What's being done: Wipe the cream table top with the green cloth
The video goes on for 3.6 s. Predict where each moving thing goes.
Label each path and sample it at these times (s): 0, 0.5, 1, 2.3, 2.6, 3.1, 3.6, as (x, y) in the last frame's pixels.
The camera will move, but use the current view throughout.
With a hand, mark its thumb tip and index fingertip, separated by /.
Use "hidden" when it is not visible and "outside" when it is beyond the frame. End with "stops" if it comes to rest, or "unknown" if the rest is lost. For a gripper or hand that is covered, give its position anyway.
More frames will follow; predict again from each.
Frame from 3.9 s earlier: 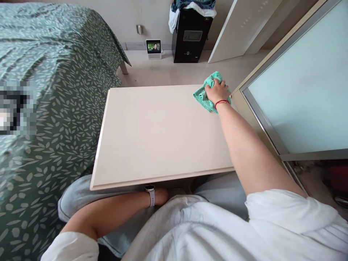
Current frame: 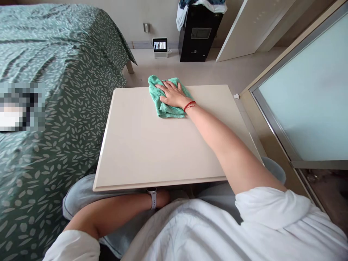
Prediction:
green cloth: (170, 98) (165, 140) (186, 145) (208, 165) (204, 127) (200, 96) (217, 146)
right hand: (160, 98)/(154, 87) (161, 147)/(145, 137) (184, 154)/(162, 150) (210, 181)/(186, 175) (196, 131)/(183, 119) (190, 91)/(190, 82) (205, 146)/(195, 130)

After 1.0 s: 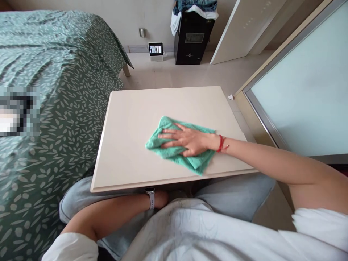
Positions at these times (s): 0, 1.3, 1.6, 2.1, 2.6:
green cloth: (182, 145) (205, 164) (200, 126) (195, 97) (212, 145)
right hand: (181, 153)/(160, 150) (207, 179)/(183, 174) (192, 131)/(179, 119) (186, 93)/(186, 84) (201, 146)/(191, 130)

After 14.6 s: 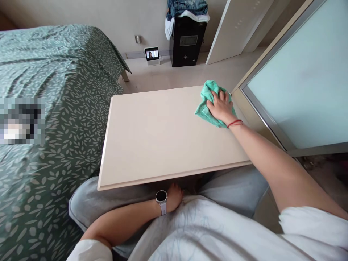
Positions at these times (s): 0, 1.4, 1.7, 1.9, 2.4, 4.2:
green cloth: (214, 104) (136, 120) (117, 145) (133, 142) (224, 125) (190, 156)
right hand: (208, 100)/(212, 92) (115, 124)/(121, 106) (98, 157)/(94, 140) (124, 150)/(112, 138) (212, 121)/(213, 109) (180, 173)/(169, 158)

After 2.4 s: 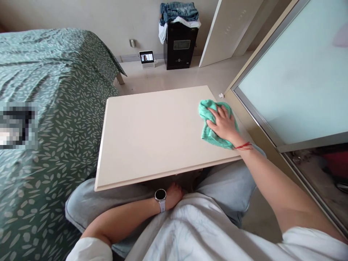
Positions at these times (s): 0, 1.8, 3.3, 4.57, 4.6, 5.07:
green cloth: (217, 124) (186, 154) (201, 97) (179, 98) (178, 98) (181, 118)
right hand: (206, 120)/(206, 109) (176, 171)/(166, 156) (193, 97)/(190, 88) (166, 97)/(167, 88) (166, 97)/(167, 88) (168, 118)/(165, 106)

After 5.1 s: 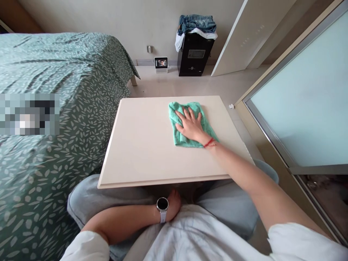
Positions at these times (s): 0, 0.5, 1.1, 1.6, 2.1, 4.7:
green cloth: (189, 125) (187, 160) (165, 108) (167, 140) (158, 147) (125, 138)
right hand: (176, 124)/(175, 112) (166, 164)/(163, 144) (152, 106)/(152, 96) (150, 142)/(147, 127) (148, 156)/(133, 148) (111, 146)/(103, 138)

